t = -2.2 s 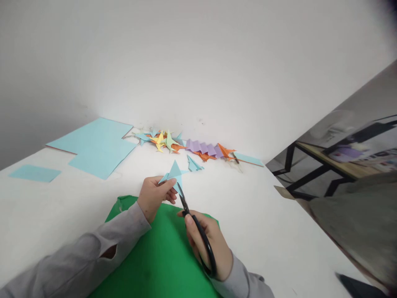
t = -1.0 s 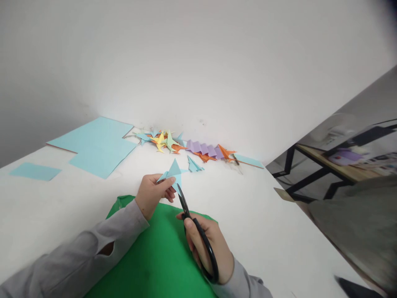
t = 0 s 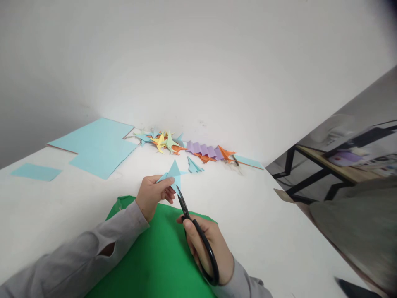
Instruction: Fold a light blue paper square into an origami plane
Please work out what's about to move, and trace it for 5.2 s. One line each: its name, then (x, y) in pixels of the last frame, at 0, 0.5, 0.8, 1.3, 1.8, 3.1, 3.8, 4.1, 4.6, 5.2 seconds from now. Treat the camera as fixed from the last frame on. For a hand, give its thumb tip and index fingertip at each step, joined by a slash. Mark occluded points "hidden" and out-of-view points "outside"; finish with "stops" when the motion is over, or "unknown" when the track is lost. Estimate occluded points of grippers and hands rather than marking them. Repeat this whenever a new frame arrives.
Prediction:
light blue origami plane: (174, 174) (174, 175) (169, 172) (171, 175) (175, 184) (187, 188) (175, 185) (180, 190) (182, 201) (184, 196)
black scissors: (195, 229) (195, 229) (194, 229) (207, 193) (214, 192) (222, 199) stops
left hand: (176, 179)/(174, 189) (177, 179)/(174, 189) (172, 175)/(170, 185) (174, 178)/(171, 187) (178, 187)/(177, 191) (185, 200)/(179, 193) (176, 184)/(169, 187) (179, 188)/(173, 189) (187, 197)/(178, 193) (186, 207)/(188, 200)
right hand: (183, 218)/(181, 236) (182, 218)/(181, 236) (182, 219)/(180, 235) (209, 200)/(209, 191) (214, 197)/(214, 192) (187, 190)/(185, 195) (184, 200)/(175, 190) (192, 188)/(191, 180) (184, 195)/(177, 190) (184, 197)/(181, 188)

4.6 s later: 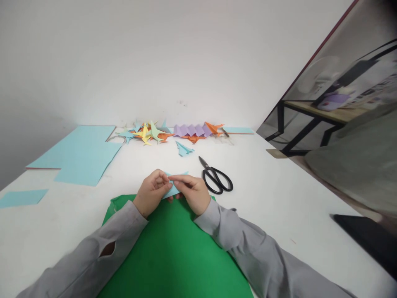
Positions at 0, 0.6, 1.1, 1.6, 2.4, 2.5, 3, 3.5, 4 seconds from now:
left hand: (176, 183)/(168, 181) (178, 192)/(178, 185) (175, 195)/(178, 186) (176, 189)/(175, 188) (175, 186)/(169, 187) (175, 185)/(168, 187) stops
right hand: (174, 181)/(167, 179) (175, 183)/(171, 175) (177, 185)/(173, 175) (175, 185)/(171, 176) (175, 188)/(171, 178) stops

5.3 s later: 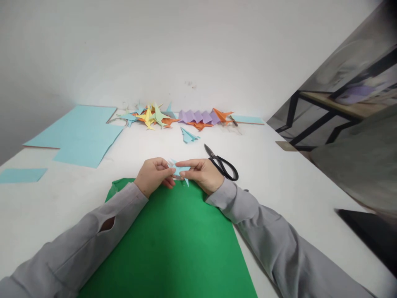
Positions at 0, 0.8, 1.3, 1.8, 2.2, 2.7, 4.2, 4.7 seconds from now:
left hand: (180, 170)/(171, 169) (182, 173)/(167, 167) (182, 172)/(167, 167) (181, 173)/(168, 167) (173, 170)/(166, 162) (179, 171)/(167, 158) (182, 173)/(172, 167) (180, 174)/(172, 166)

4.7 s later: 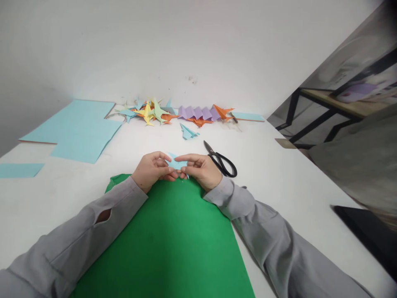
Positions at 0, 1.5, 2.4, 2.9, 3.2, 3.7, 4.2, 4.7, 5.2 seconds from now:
left hand: (179, 170)/(170, 161) (177, 168)/(175, 167) (179, 171)/(174, 169) (177, 167)/(172, 167) (176, 167)/(171, 168) (176, 167)/(171, 167) (177, 165)/(168, 163) (178, 168)/(170, 161) (177, 166)/(170, 160)

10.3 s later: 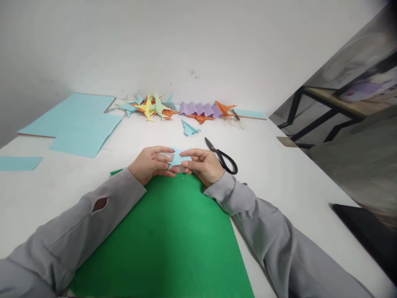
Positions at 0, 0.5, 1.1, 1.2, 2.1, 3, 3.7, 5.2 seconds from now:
light blue origami plane: (178, 158) (178, 158) (176, 170) (177, 171) (175, 159) (174, 159) (174, 159) (175, 156)
left hand: (176, 168)/(175, 153) (183, 165)/(175, 154) (177, 152)/(175, 151) (180, 161)/(176, 153) (182, 163)/(169, 144) (180, 167)/(177, 156) (178, 166)/(177, 162) (178, 160)/(167, 139)

